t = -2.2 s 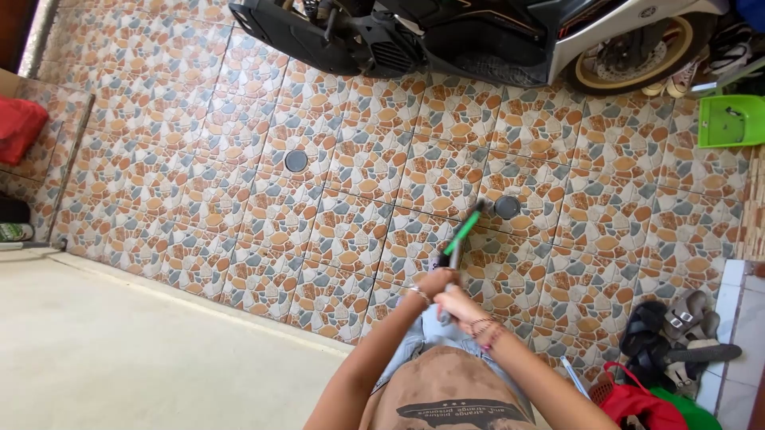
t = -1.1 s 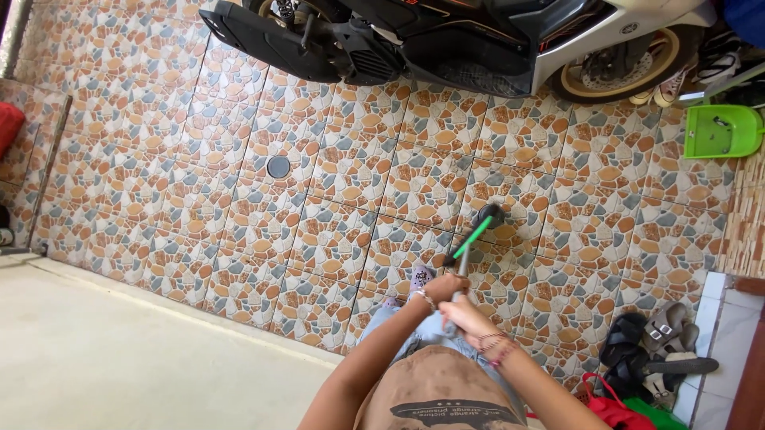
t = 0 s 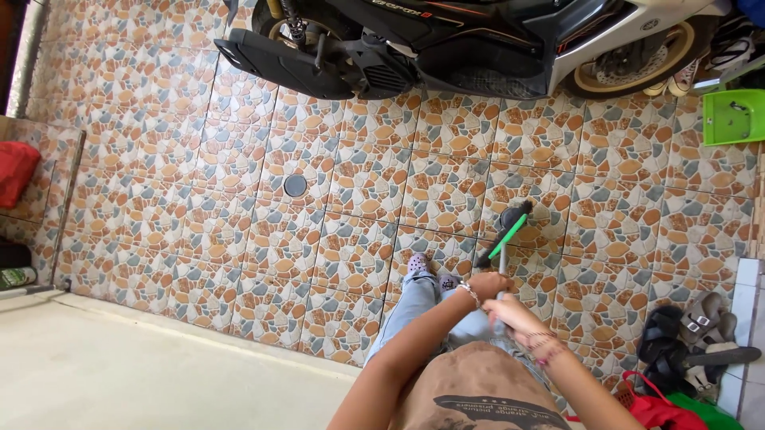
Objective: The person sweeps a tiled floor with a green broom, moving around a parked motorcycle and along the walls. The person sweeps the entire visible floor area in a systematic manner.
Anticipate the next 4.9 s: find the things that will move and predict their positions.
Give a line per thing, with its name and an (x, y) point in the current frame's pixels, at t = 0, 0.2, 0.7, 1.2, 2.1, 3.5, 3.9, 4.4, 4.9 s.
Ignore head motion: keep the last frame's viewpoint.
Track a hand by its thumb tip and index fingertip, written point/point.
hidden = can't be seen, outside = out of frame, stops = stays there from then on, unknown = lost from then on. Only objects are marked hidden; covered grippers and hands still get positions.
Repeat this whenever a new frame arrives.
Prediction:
green broom with gray handle: (503, 251) (464, 243) (406, 235) (461, 228) (476, 224) (485, 186) (429, 196) (525, 171) (404, 169)
left hand: (502, 294)/(508, 292) (463, 280)/(465, 285) (440, 277)/(440, 275) (464, 277)/(473, 275) (487, 274)/(491, 272) (497, 234)/(504, 232) (479, 229)/(472, 223) (537, 218)/(543, 214) (456, 195)/(450, 202)
right hand: (481, 306)/(490, 316) (434, 298)/(440, 309) (450, 291)/(450, 283) (452, 289)/(455, 301) (476, 278)/(479, 286) (503, 236)/(503, 241) (510, 221)/(509, 224) (531, 219)/(533, 225) (461, 201)/(458, 203)

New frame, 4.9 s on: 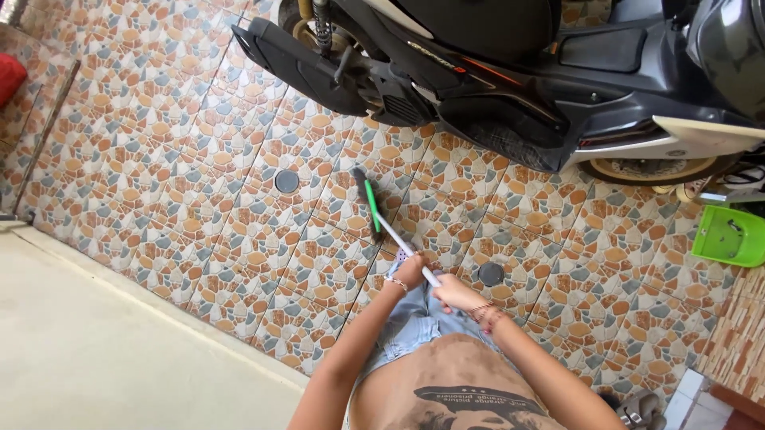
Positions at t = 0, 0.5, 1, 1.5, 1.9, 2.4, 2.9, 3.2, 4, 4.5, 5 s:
green broom with gray handle: (391, 232) (461, 236) (374, 225) (463, 219) (391, 214) (380, 213) (419, 171) (347, 177) (360, 250) (290, 222) (348, 334)
left hand: (437, 266)/(429, 271) (475, 282)/(480, 280) (412, 253)/(409, 251) (488, 263)/(492, 258) (408, 254)/(411, 252) (436, 248)/(430, 241) (436, 201)/(436, 195) (389, 197)/(387, 191) (393, 221)/(390, 222) (346, 205)/(341, 214) (374, 277)/(380, 287)
right hand: (435, 295)/(433, 290) (464, 291)/(467, 303) (401, 266)/(401, 268) (473, 266)/(472, 273) (388, 271)/(390, 269) (441, 262)/(441, 253) (410, 208)/(413, 207) (376, 204)/(378, 205) (387, 219)/(395, 218) (350, 233)/(354, 227) (368, 287)/(367, 284)

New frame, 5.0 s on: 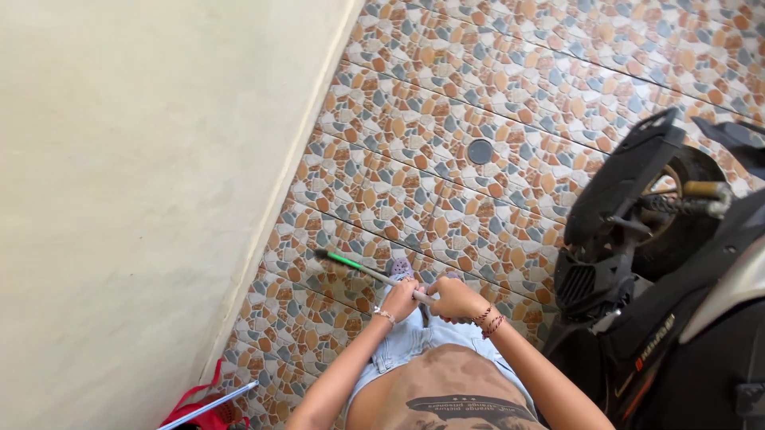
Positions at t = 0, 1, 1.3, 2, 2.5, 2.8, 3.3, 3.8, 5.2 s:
green broom with gray handle: (374, 274) (332, 243) (334, 234) (328, 204) (323, 200) (355, 145) (257, 204) (254, 193) (340, 84)
left hand: (425, 289)/(415, 294) (380, 272)/(372, 256) (388, 256)/(385, 252) (376, 243)/(372, 236) (376, 222)/(372, 217) (393, 175)/(394, 176) (309, 230)/(306, 228) (315, 215)/(314, 214) (361, 132)/(361, 133)
right hand: (435, 310)/(431, 300) (382, 273)/(388, 278) (386, 262)/(388, 264) (368, 259)/(378, 267) (371, 214)/(375, 216) (372, 183)/(382, 193) (286, 225)/(300, 232) (285, 203)/(289, 208) (326, 137)/(338, 149)

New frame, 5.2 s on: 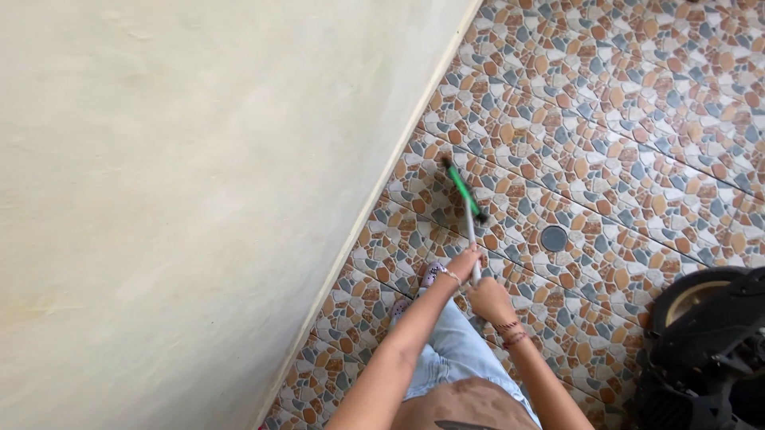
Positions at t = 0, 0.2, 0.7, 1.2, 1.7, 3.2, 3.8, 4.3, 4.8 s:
green broom with gray handle: (470, 219) (476, 218) (389, 275) (438, 216) (421, 248) (503, 163) (476, 235) (522, 173) (483, 258)
left hand: (483, 266)/(481, 266) (491, 271)/(488, 268) (432, 291)/(431, 293) (458, 255)/(463, 254) (463, 276)/(460, 276) (469, 223)/(493, 206) (446, 262)/(442, 262) (478, 221)/(477, 224) (444, 279)/(444, 280)
right hand: (464, 291)/(472, 299) (471, 301)/(481, 309) (446, 297)/(452, 302) (472, 266)/(470, 278) (478, 285)/(479, 292) (469, 230)/(468, 227) (454, 243)/(453, 246) (489, 223)/(481, 220) (461, 265)/(457, 264)

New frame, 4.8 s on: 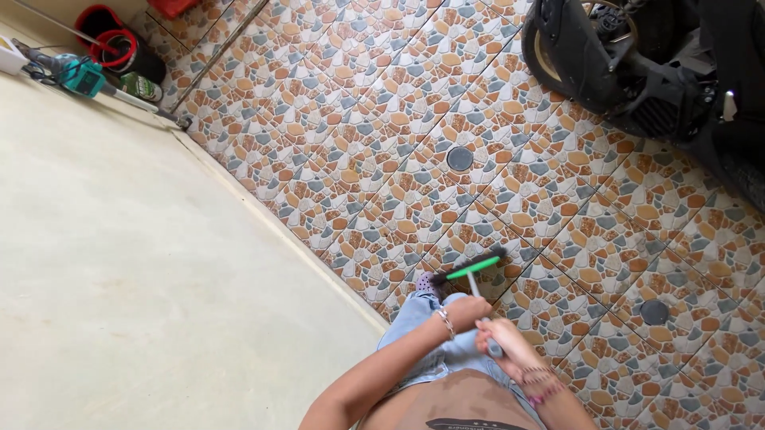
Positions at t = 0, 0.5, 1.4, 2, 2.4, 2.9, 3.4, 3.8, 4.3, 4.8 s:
green broom with gray handle: (472, 282) (419, 215) (456, 213) (563, 257) (504, 195) (520, 186) (528, 182) (460, 138) (563, 196) (498, 136)
left hand: (482, 317)/(483, 318) (446, 258)/(447, 261) (458, 250)/(459, 251) (572, 312)/(572, 305) (495, 247)/(505, 236) (535, 247)/(544, 241) (521, 226)/(524, 230) (477, 198)/(481, 195) (553, 244)/(554, 243) (489, 185)/(490, 187)
right hand: (477, 324)/(475, 326) (459, 284)/(453, 282) (459, 263)/(464, 263) (586, 318)/(582, 320) (509, 249)/(502, 244) (563, 263)/(557, 251) (513, 225)/(514, 228) (501, 203)/(495, 199) (555, 232)/(560, 233) (489, 181)/(488, 179)

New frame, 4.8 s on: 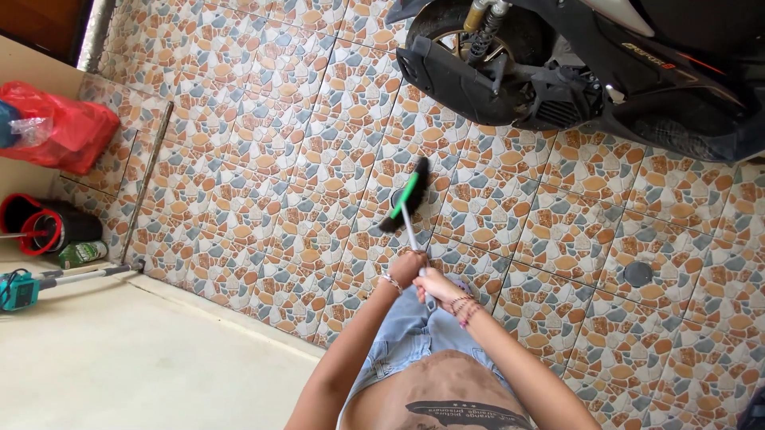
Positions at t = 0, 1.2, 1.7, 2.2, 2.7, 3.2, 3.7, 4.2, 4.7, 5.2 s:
green broom with gray handle: (409, 225) (423, 219) (498, 221) (538, 215) (463, 184) (571, 192) (454, 159) (480, 146) (445, 139) (381, 124)
left hand: (422, 267)/(424, 269) (426, 262)/(430, 261) (532, 280)/(527, 271) (523, 246)/(532, 243) (503, 233)/(501, 229) (586, 236)/(589, 235) (472, 191)/(476, 196) (528, 192)/(529, 192) (454, 171)/(452, 174) (436, 163)/(435, 163)
right hand: (413, 285)/(412, 280) (413, 277)/(412, 277) (546, 288)/(539, 282) (495, 251)/(494, 249) (522, 242)/(514, 236) (590, 237)/(598, 243) (468, 196)/(471, 193) (538, 185)/(529, 188) (441, 168)/(446, 163) (449, 151)/(445, 151)

